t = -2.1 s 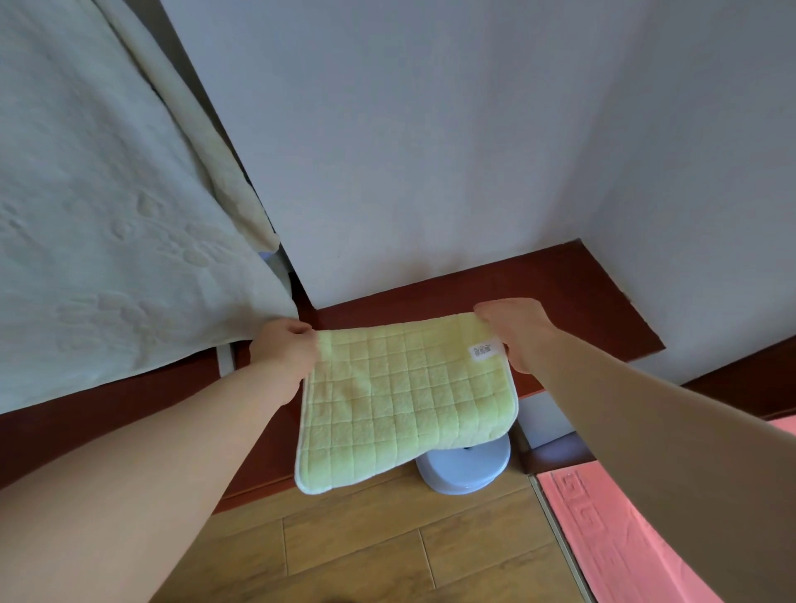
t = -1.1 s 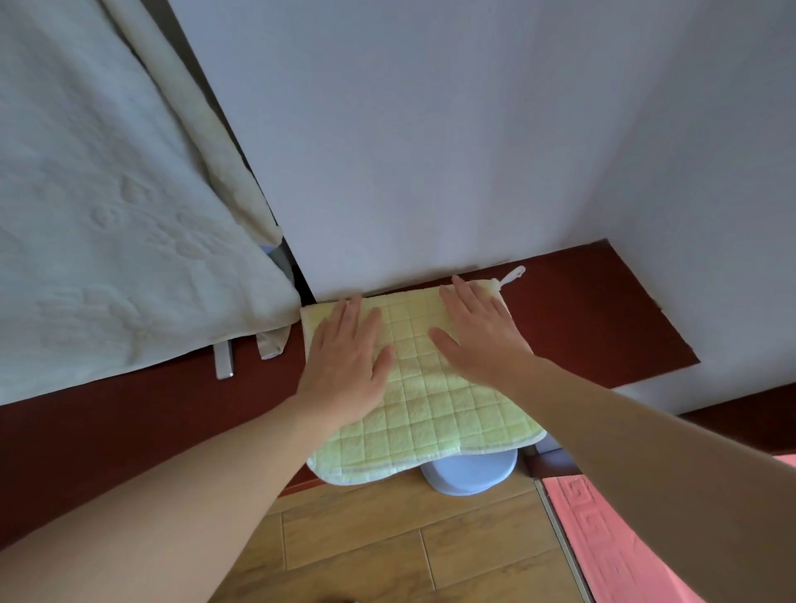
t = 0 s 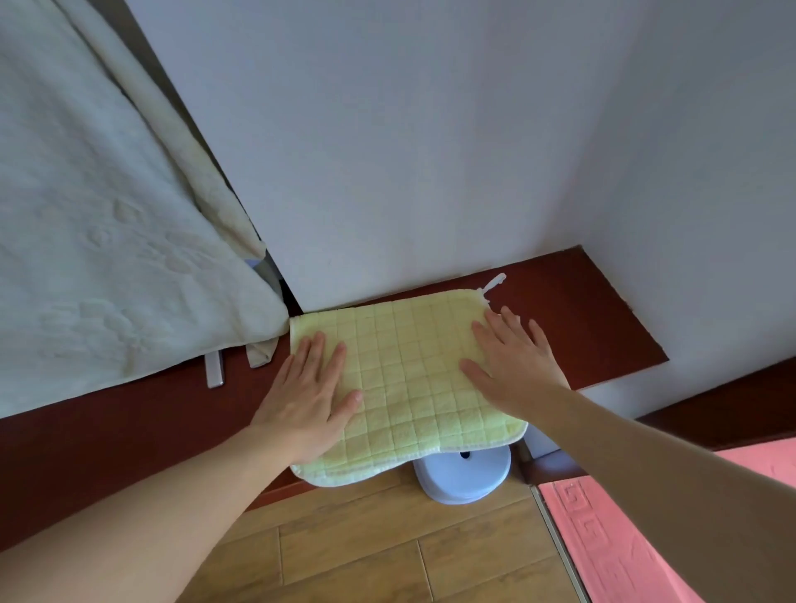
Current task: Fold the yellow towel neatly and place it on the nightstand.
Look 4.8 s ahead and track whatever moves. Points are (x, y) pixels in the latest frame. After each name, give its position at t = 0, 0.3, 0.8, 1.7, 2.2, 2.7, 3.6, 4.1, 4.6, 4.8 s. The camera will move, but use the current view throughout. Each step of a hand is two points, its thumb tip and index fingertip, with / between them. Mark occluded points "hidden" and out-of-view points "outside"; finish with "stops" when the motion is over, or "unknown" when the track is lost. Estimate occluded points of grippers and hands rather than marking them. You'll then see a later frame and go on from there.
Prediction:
yellow quilted towel: (400, 383) (400, 383) (400, 383) (400, 394) (377, 387) (409, 342) (438, 360) (433, 361) (437, 368) (439, 372)
left hand: (360, 390)/(344, 339) (368, 428)/(363, 377) (339, 387)/(323, 374) (285, 386)/(296, 366) (250, 396)/(246, 416) (313, 270)/(313, 278) (354, 359)/(353, 355) (360, 402)/(360, 394) (385, 423)/(371, 421) (399, 388)/(379, 388)
right hand: (464, 357)/(475, 318) (469, 412)/(458, 370) (448, 361)/(443, 329) (317, 329)/(307, 346) (331, 296)/(340, 299) (460, 236)/(461, 240) (518, 328)/(520, 320) (521, 374)/(519, 366) (518, 397)/(520, 389) (496, 371)/(496, 350)

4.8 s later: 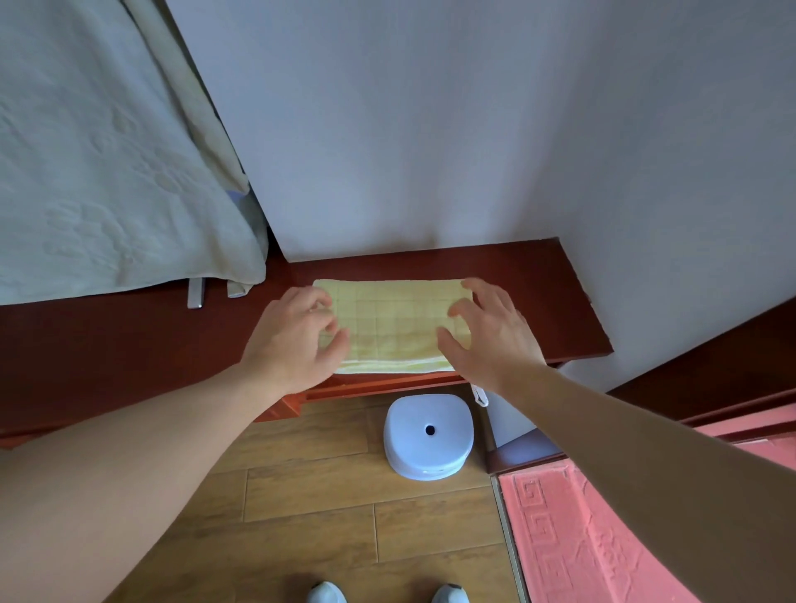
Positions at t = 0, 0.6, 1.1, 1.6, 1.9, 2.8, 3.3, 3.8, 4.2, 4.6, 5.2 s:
yellow quilted towel: (393, 323) (393, 323) (393, 323) (388, 328) (399, 330) (363, 289) (342, 278) (314, 317) (324, 323) (333, 333) (333, 333)
left hand: (346, 326)/(332, 328) (381, 318)/(369, 278) (365, 295)/(358, 272) (371, 302)/(376, 280) (460, 307)/(474, 275) (344, 252)/(338, 238) (318, 268)/(320, 251) (315, 347)/(316, 334) (336, 354)/(337, 345) (361, 310)/(359, 275) (353, 323)/(349, 283)
right hand: (438, 327)/(445, 312) (396, 325)/(419, 286) (421, 316)/(443, 285) (457, 347)/(475, 351) (466, 343)/(469, 340) (400, 234)/(405, 227) (404, 273)/(397, 256) (401, 348)/(391, 333) (399, 363)/(392, 350) (375, 314)/(374, 280) (373, 326)/(379, 288)

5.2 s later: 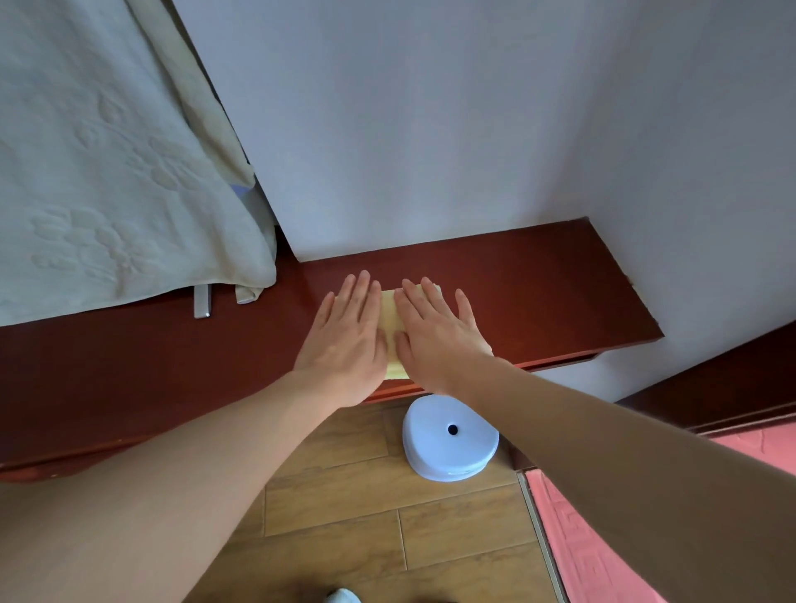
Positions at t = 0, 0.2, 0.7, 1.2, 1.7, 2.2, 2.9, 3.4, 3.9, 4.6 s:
yellow quilted towel: (391, 334) (391, 334) (391, 334) (396, 320) (338, 156) hidden hidden hidden hidden hidden
left hand: (380, 324)/(371, 280) (378, 330)/(366, 287) (376, 327)/(363, 286) (370, 326)/(351, 302) (336, 222)/(347, 238) outside unknown
right hand: (402, 326)/(403, 283) (405, 332)/(413, 286) (404, 333)/(414, 287) (412, 322)/(437, 294) (406, 234)/(419, 235) outside unknown

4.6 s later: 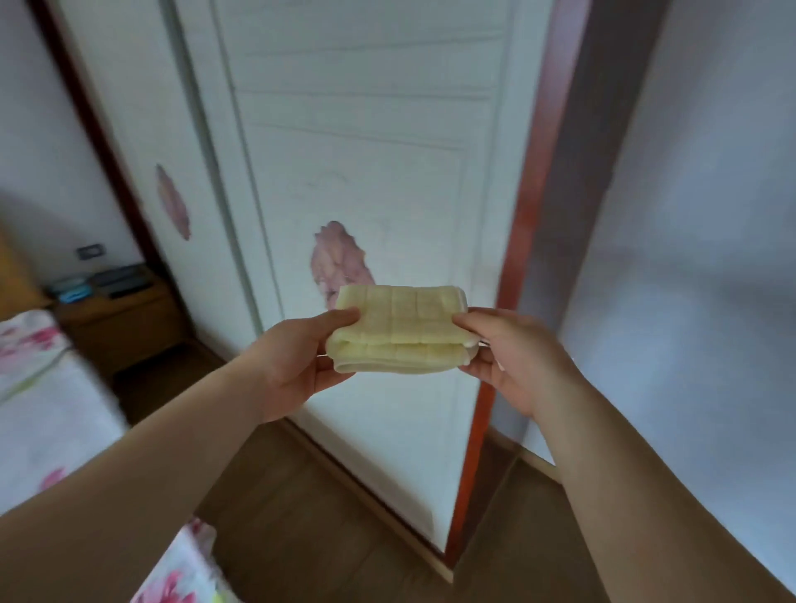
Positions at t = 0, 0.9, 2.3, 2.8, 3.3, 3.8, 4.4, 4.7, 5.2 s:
yellow quilted towel: (400, 327) (137, 261) (22, 190) (46, 210) (49, 243) (58, 288) (70, 315) stops
left hand: (349, 312)/(357, 326) (100, 250)/(104, 263) outside/(4, 193) (24, 203)/(29, 209) (29, 237)/(33, 241) (40, 284)/(44, 287) (51, 309)/(51, 309) (51, 307)/(48, 311) (51, 294)/(47, 301)
right hand: (446, 318)/(439, 317) (172, 241)/(170, 242) (40, 177)/(44, 178) (57, 198)/(62, 200) (59, 229)/(63, 229) (68, 275)/(71, 275) (76, 301)/(80, 301) (74, 297)/(78, 297) (98, 281)/(102, 280)

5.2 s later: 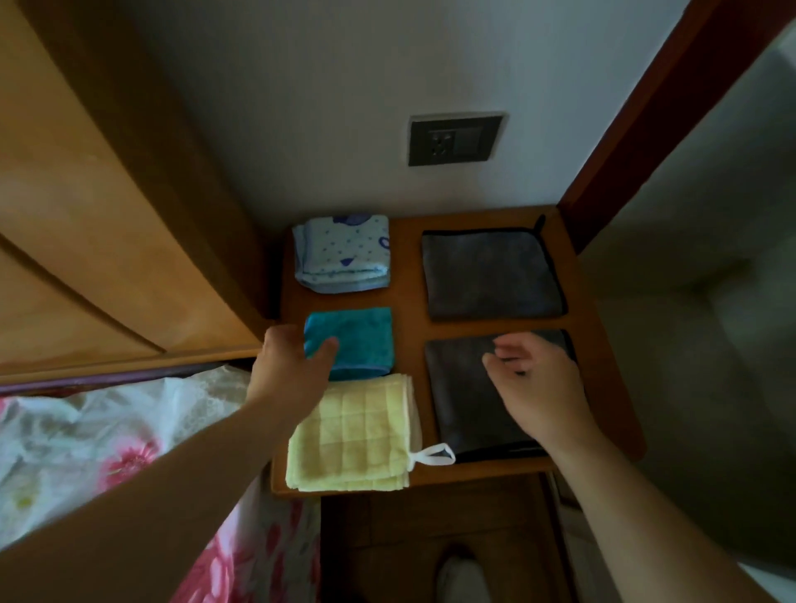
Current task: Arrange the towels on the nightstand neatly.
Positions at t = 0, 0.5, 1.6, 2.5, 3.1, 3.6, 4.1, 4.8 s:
dark gray towel with black trim and green underside: (488, 398) (488, 398) (520, 394) (523, 239) (507, 241) stops
left hand: (336, 331)/(319, 339) (336, 323)/(320, 326) (470, 373)/(447, 354) (443, 217)/(438, 223) (443, 243)/(418, 224) (490, 259)/(475, 221) (483, 277)/(471, 236) (329, 238)/(325, 231)
right hand: (491, 352)/(498, 337) (542, 333)/(555, 313) (559, 327)/(554, 326) (566, 224)/(555, 215) (543, 241)/(563, 222) (497, 254)/(505, 225) (497, 262)/(512, 230) (412, 258)/(414, 249)

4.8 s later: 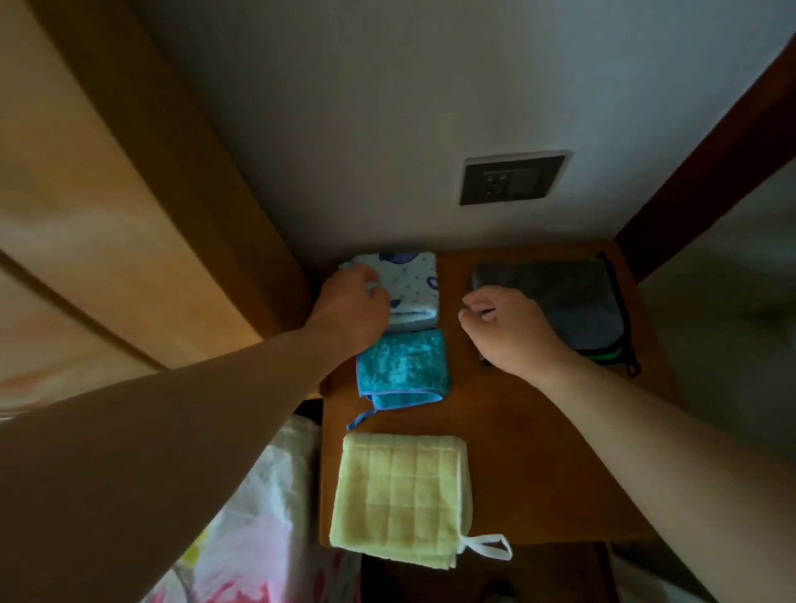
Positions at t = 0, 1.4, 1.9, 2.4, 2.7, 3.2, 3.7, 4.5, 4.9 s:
yellow quilted towel: (402, 497) (402, 497) (402, 497) (402, 497) (402, 497) (402, 497) (402, 497) (396, 465) (396, 462)
light blue towel with dots and hearts: (400, 288) (401, 273) (545, 264) (544, 293) stops
left hand: (373, 284)/(368, 273) (379, 260)/(365, 268) (522, 257)/(510, 258) (526, 281)/(501, 276) (547, 253)/(512, 216) (552, 287)/(538, 249) (523, 282)/(510, 246) (362, 453)/(336, 446) (374, 471)/(345, 466)
right hand: (460, 306)/(460, 293) (434, 262)/(420, 260) (583, 250)/(579, 244) (579, 290)/(576, 272) (585, 266)/(604, 233) (558, 283)/(557, 255) (556, 282)/(563, 250) (439, 474)/(457, 431) (422, 484)/(439, 458)

